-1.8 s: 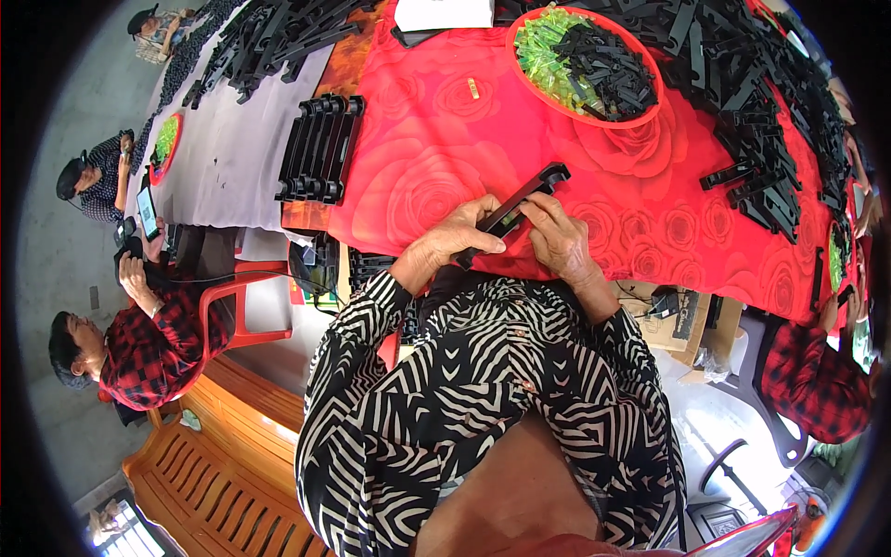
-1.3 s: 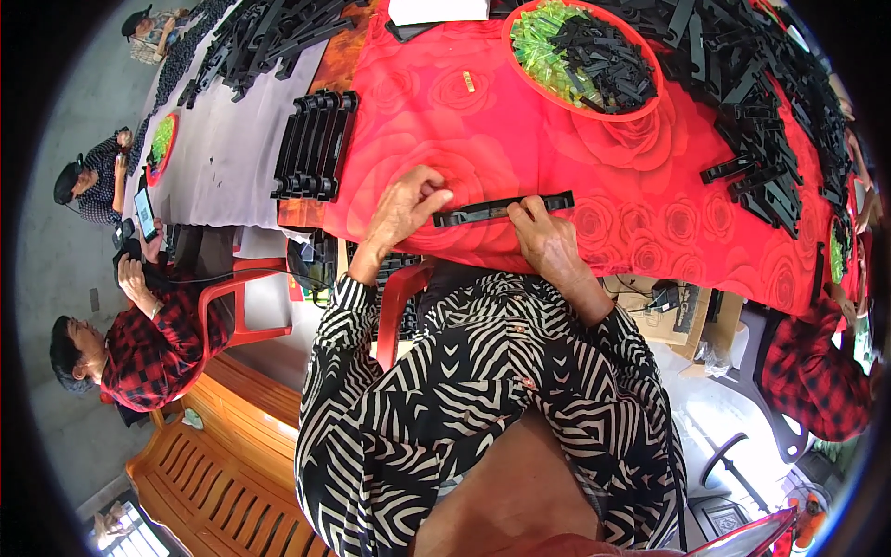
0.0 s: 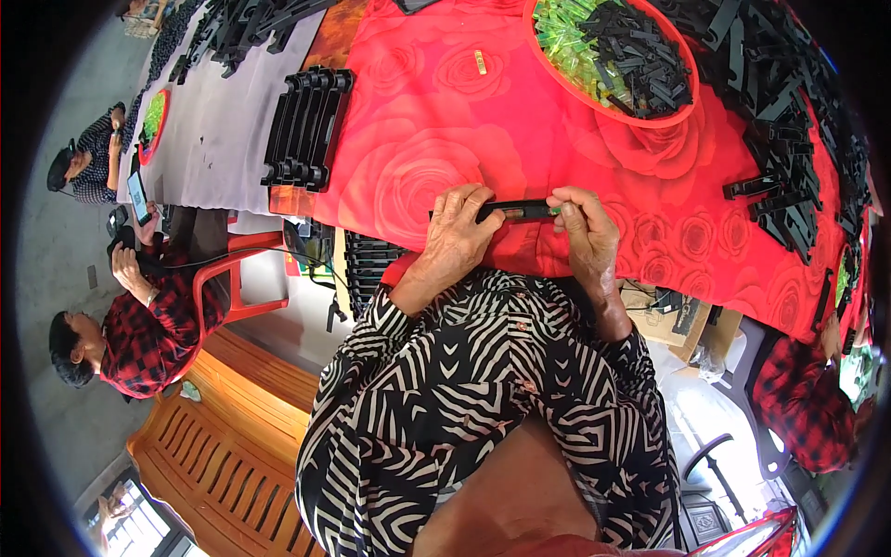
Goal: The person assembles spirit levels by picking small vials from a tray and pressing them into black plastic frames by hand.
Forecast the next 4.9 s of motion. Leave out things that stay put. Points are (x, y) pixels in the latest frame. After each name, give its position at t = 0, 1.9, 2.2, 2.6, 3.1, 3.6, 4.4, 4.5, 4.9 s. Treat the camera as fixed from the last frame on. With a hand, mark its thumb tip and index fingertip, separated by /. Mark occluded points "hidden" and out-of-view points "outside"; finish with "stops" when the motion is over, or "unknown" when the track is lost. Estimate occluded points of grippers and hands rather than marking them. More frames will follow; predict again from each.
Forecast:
black plastic spirit level frame: (512, 210) (511, 211) (511, 212) (512, 213) (512, 218) (509, 216) (513, 231) (509, 236) (508, 244)
small yellow-green vial: (554, 210) (533, 210) (528, 213) (527, 213) (617, 217) (607, 227) hidden hidden hidden
left hand: (490, 227)/(498, 213) (492, 229)/(493, 214) (491, 226)/(493, 216) (492, 230)/(494, 218) (504, 234)/(516, 222) (494, 230)/(500, 211) (506, 236)/(507, 218) (506, 240)/(507, 223) (506, 249)/(503, 235)
right hand: (564, 206)/(558, 191) (541, 213)/(539, 205) (541, 217)/(537, 207) (539, 214)/(537, 209) (630, 211)/(625, 198) (621, 209)/(607, 201) (585, 220)/(574, 205) (579, 223)/(566, 207) (573, 232)/(569, 211)

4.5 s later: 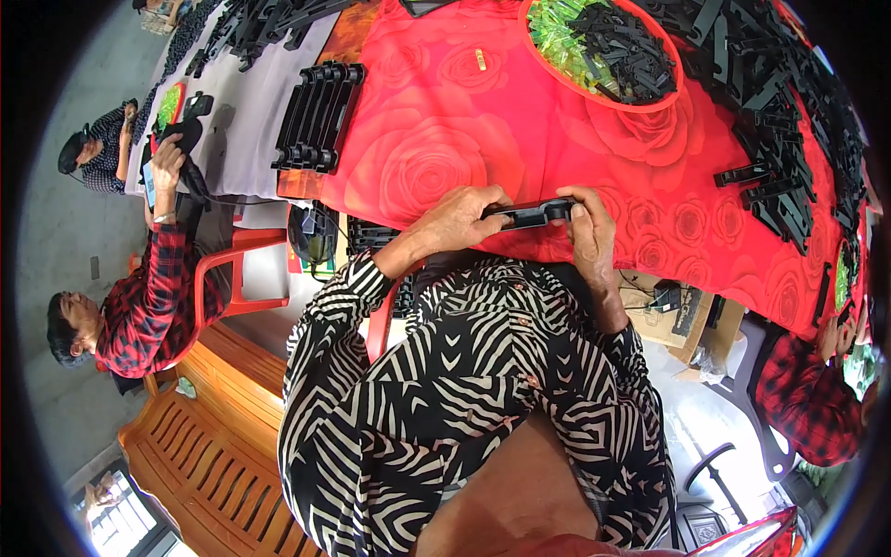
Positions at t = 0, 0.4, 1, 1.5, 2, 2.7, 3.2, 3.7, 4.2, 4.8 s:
black plastic spirit level frame: (507, 219) (506, 225) (503, 221) (502, 227) (489, 185) (475, 180) (473, 183) (469, 178) stops
small yellow-green vial: hidden hidden hidden hidden hidden hidden (577, 210) (473, 176) (463, 178) hidden
left hand: (504, 223)/(505, 209) (504, 232)/(501, 219) (501, 228)/(499, 213) (497, 234)/(510, 218) (493, 187)/(499, 168) (453, 194)/(426, 144) (407, 190)/(391, 167) (412, 179)/(403, 167) (448, 183)/(447, 173) (474, 185)/(468, 174)
right hand: (573, 205)/(561, 192) (568, 213)/(563, 195) (565, 210)/(560, 194) (560, 213)/(559, 194) (558, 180)/(549, 179) (596, 209)/(603, 192) (582, 208)/(592, 197) (488, 180)/(482, 166) (488, 186)/(473, 169) (485, 189)/(471, 170)

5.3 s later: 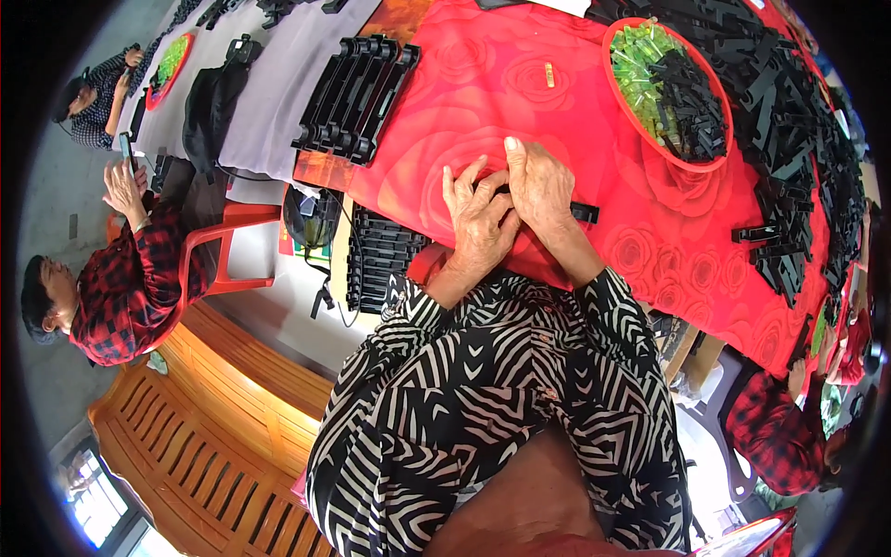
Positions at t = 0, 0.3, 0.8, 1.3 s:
small yellow-green vial: hidden hidden (459, 183) (482, 193)
left hand: (517, 208)/(514, 203) (515, 208)/(511, 202) (466, 186)/(461, 178) (487, 197)/(478, 188)
right hand: (506, 141)/(516, 160) (500, 144)/(509, 164) (634, 193)/(621, 193) (611, 215)/(602, 216)

